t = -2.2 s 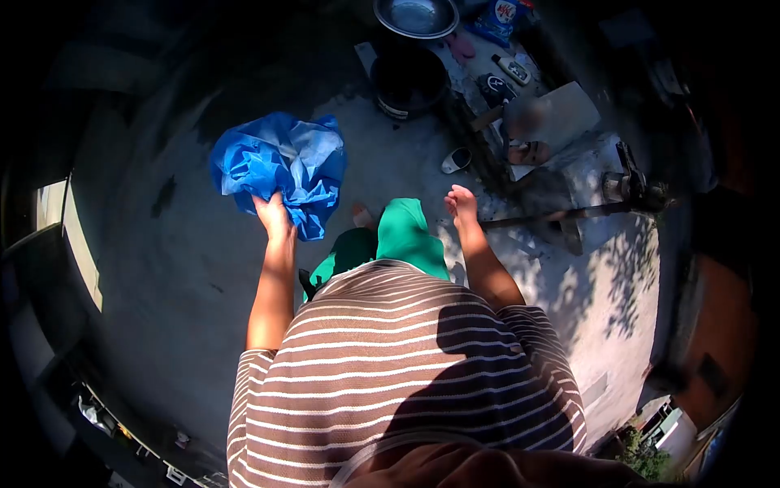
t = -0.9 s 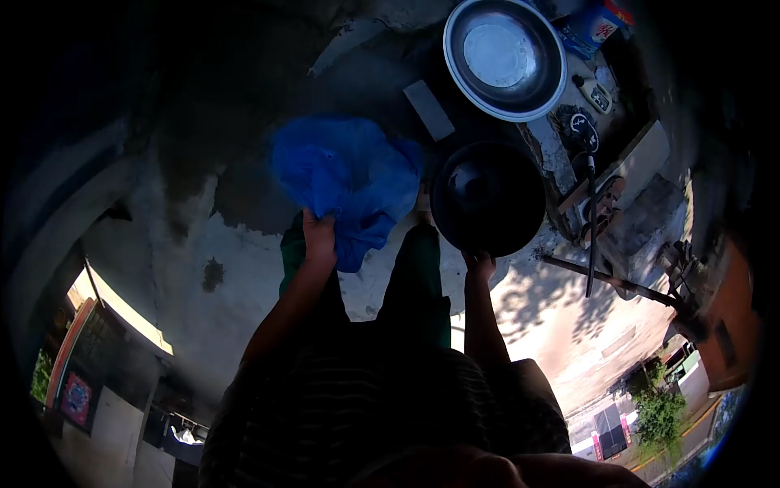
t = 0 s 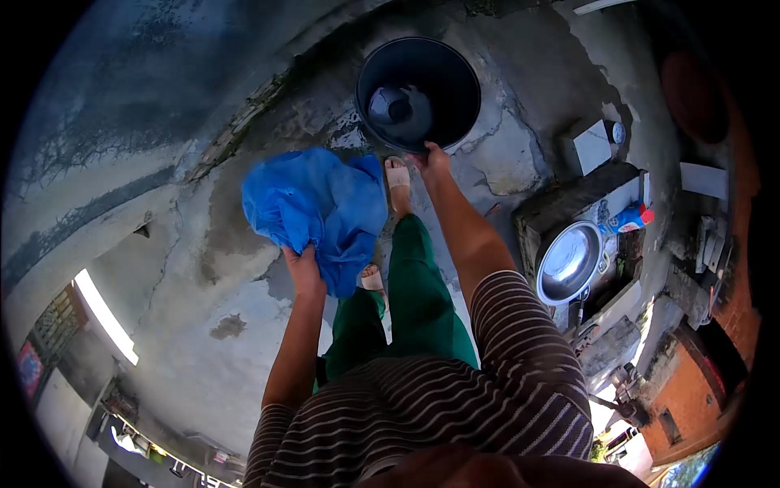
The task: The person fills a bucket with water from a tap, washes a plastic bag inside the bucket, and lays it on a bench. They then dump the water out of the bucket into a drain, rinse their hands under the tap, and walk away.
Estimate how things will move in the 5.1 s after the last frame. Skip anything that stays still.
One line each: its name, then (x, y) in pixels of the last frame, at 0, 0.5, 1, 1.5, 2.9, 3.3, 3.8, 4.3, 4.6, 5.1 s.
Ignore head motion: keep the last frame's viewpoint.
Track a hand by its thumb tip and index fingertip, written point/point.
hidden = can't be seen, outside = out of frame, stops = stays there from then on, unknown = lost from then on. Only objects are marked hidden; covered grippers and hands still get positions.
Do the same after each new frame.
blue plastic bag: (317, 210) (319, 120) (306, 95) (287, 99) (243, 19) (156, 15) hidden hidden outside outside
black plastic bucket: (418, 96) (383, 67) stops
left hand: (313, 241)/(295, 226) (315, 148)/(299, 138) (298, 121)/(282, 109) (271, 120)/(259, 106) (138, 100)/(146, 81) (66, 220)/(69, 206) unknown
right hand: (428, 142)/(423, 143) (393, 90)/(391, 95) unknown

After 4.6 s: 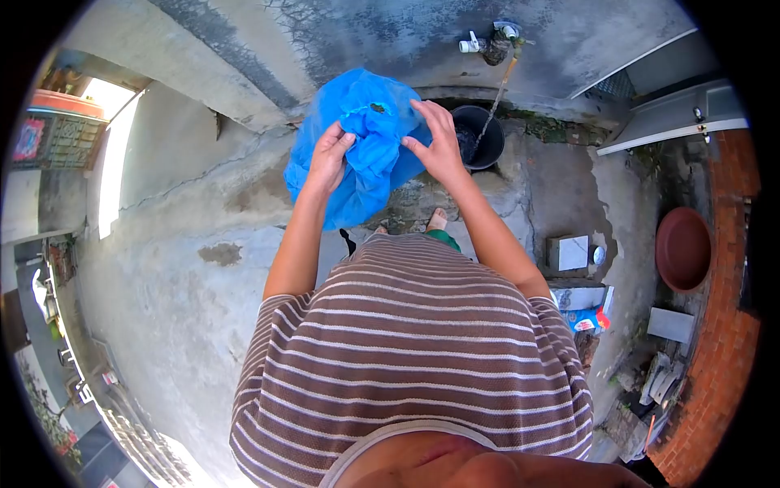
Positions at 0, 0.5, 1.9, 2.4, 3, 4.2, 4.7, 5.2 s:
blue plastic bag: (357, 140) (352, 145) (355, 130) (363, 133) (384, 110) (387, 91) (410, 93) (371, 90)
left hand: (354, 131)/(359, 119) (321, 125)/(328, 118) (352, 135)/(355, 123) (320, 123)/(323, 110) (324, 83)/(324, 71) (281, 89)/(260, 83) (357, 72)/(353, 67) (309, 79)/(302, 70)
right hand: (409, 134)/(415, 115) (421, 141)/(424, 134) (390, 108)/(394, 106) (388, 145)/(389, 135) (444, 88)/(443, 84) (487, 70)/(485, 54) (477, 75)/(486, 64) (411, 117)/(417, 107)

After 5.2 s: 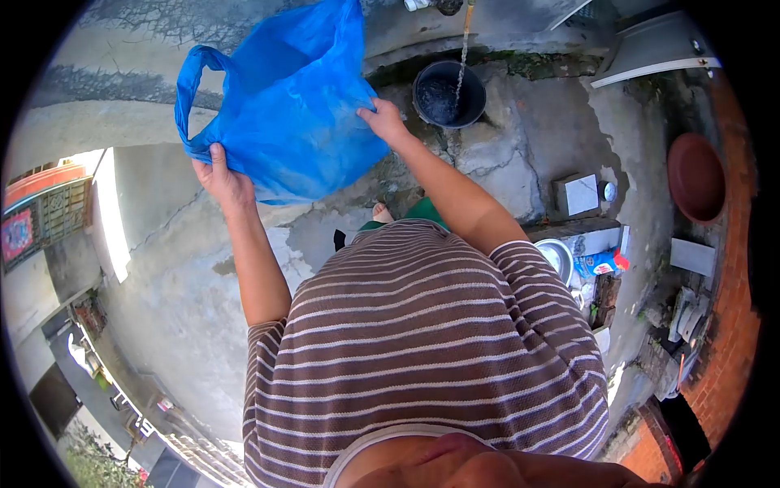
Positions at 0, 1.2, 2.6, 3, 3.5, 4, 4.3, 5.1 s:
blue plastic bag: (296, 110) (431, 45) (433, 52) (455, 51) (487, 23) (479, 24) (485, 23) (501, 18)
left hand: (217, 142)/(208, 134) (407, 58)/(404, 49) (392, 60)/(395, 59) (426, 31)/(432, 38) (438, 1)/(443, 5) (445, 25)/(448, 25) (452, 24)/(455, 24) (473, 13)/(475, 13)
right hand: (357, 114)/(363, 98) (457, 69)/(463, 36) (495, 52)/(491, 54) (505, 38)/(501, 43) (528, 2)/(522, 2) (530, 21)/(526, 18) (540, 20)/(538, 17) (556, 25)/(554, 21)

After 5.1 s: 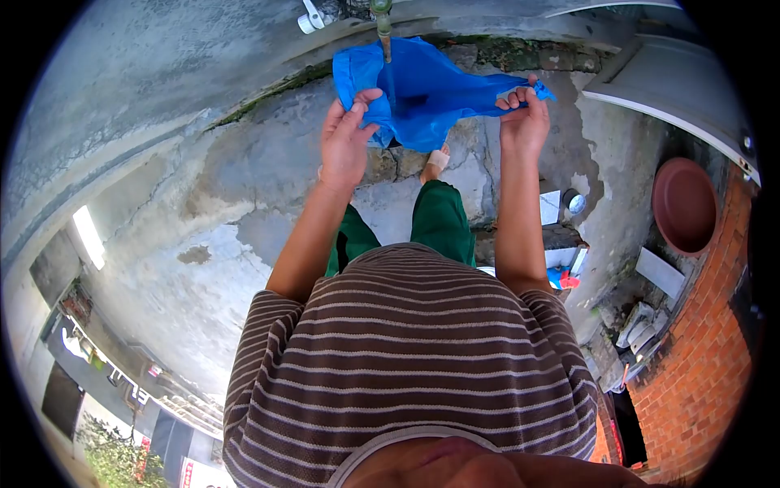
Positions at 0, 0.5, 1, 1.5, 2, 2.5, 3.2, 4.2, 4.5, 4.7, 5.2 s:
blue plastic bag: (414, 93) (393, 93) (385, 109) (389, 101) (389, 101) (380, 104) (380, 106) (384, 114) stops
left hand: (354, 105)/(360, 99) (318, 99)/(321, 98) (339, 125)/(343, 125) (353, 111)/(354, 107) (352, 109)/(355, 108) (337, 109)/(340, 110) (348, 124)/(351, 124) (364, 151)/(350, 133) (361, 148)/(348, 130) stops
right hand: (527, 90)/(528, 77) (482, 83)/(480, 74) (444, 102)/(445, 103) (438, 94)/(439, 96) (433, 93)/(435, 95) (434, 90)/(438, 90) (439, 102)/(444, 103) (416, 118)/(422, 109) (421, 114)/(423, 110) (427, 111)/(429, 110) (428, 111)/(432, 109)

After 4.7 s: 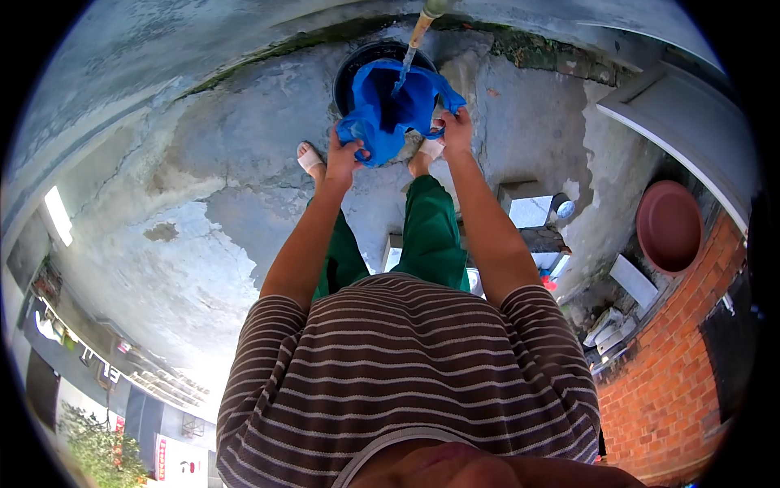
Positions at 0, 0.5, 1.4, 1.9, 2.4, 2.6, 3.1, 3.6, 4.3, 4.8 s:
blue plastic bag: (395, 107) (395, 106) (395, 104) (398, 103) (381, 106) (378, 110) (373, 112) (372, 115) (369, 108) (365, 109)
left hand: (356, 147)/(342, 122) (355, 144)/(347, 123) (360, 143)/(351, 120) (367, 138)/(359, 119) (384, 132)/(374, 123) (370, 143)/(365, 135) (357, 149)/(355, 137) (360, 148)/(357, 137) (355, 143)/(354, 130) (344, 148)/(346, 139)
right hand: (443, 111)/(445, 109) (444, 111)/(448, 108) (437, 117)/(447, 110) (434, 117)/(444, 109) (376, 156)/(374, 142) (372, 166)/(367, 152) (473, 62)/(471, 50) outside outside outside

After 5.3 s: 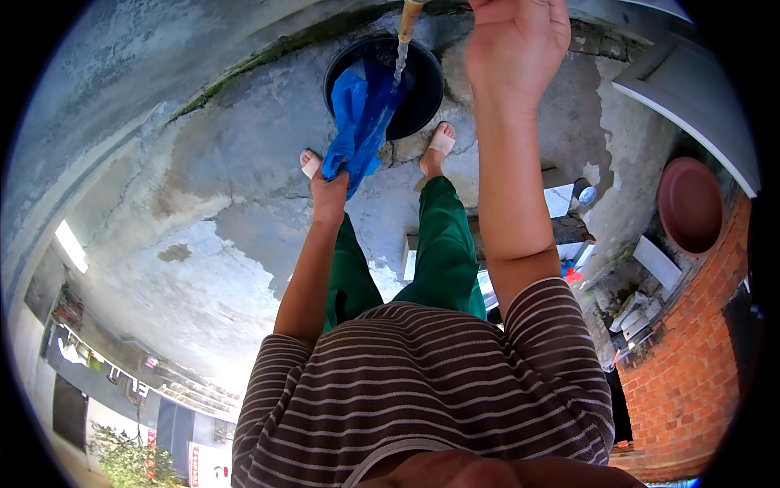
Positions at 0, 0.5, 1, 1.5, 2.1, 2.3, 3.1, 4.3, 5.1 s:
blue plastic bag: (358, 124) (354, 122) (347, 127) (359, 119) (367, 124) (363, 119) (351, 129) (328, 154) (330, 153)
black plastic bucket: (385, 88) (385, 88) (386, 86) (386, 85) (386, 85) (386, 85) (384, 84) (357, 100) (357, 100)
left hand: (344, 172)/(344, 161) (336, 172)/(338, 168) (324, 187)/(325, 183) (333, 169)/(338, 160) (358, 166)/(345, 142) (356, 177)/(342, 154) (332, 195)/(327, 182) (323, 205)/(324, 199) (329, 174)/(324, 150)
right hand: outside (411, 62)/(404, 60) (382, 116)/(381, 112) (424, 88)/(424, 79) outside outside (401, 137)/(401, 134) (333, 136)/(329, 120) (363, 178)/(354, 155)

